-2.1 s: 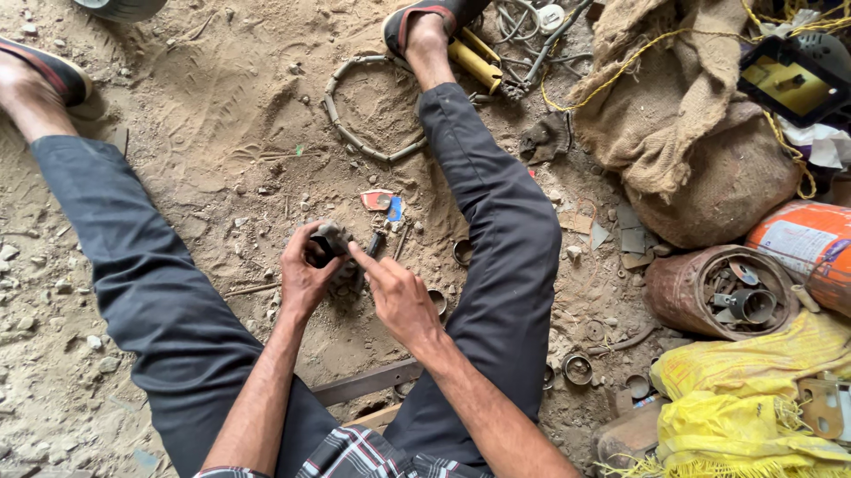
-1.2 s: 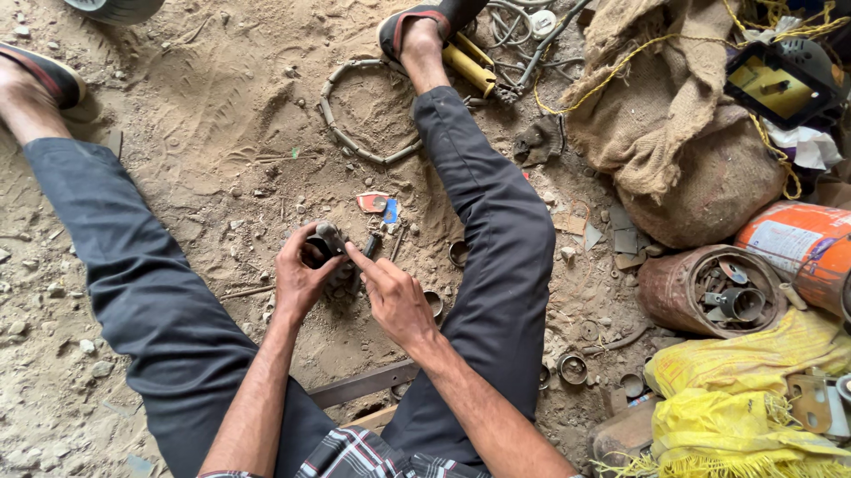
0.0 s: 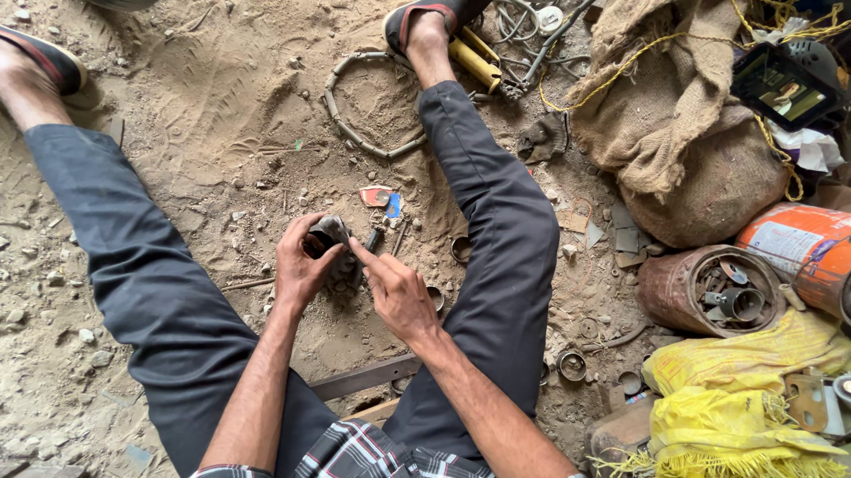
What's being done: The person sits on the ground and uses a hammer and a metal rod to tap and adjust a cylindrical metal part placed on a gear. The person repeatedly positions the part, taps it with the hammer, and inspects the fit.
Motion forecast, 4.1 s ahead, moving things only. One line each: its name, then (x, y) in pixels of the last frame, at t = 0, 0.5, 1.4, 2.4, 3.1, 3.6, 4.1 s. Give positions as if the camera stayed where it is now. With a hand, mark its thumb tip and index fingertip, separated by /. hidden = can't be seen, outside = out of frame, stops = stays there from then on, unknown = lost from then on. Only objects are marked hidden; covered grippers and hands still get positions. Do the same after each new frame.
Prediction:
right hand: (366, 271)/(351, 237) (380, 261)/(370, 227) (374, 269)/(362, 233) stops

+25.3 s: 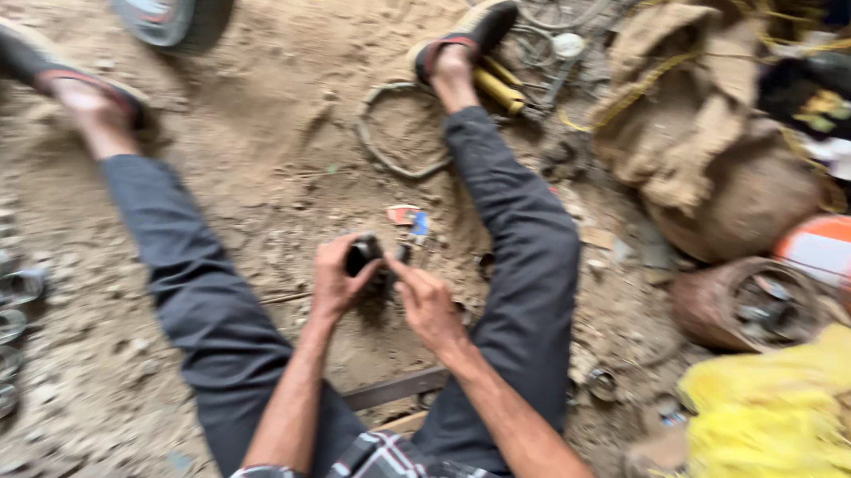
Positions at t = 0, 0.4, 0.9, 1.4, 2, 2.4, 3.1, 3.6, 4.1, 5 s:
small ball-peen hammer: (387, 259) (384, 251) (384, 252) (383, 254) (385, 253) (387, 254) (386, 253) (388, 253) (388, 254) (415, 241)
right hand: (401, 280)/(387, 248) (400, 280)/(388, 245) (397, 281)/(386, 245) (397, 284)/(385, 249) (398, 281)/(387, 244) (397, 280)/(386, 245) (400, 282)/(386, 247) (397, 280)/(388, 244) (401, 281)/(390, 245) (417, 270)/(423, 239)

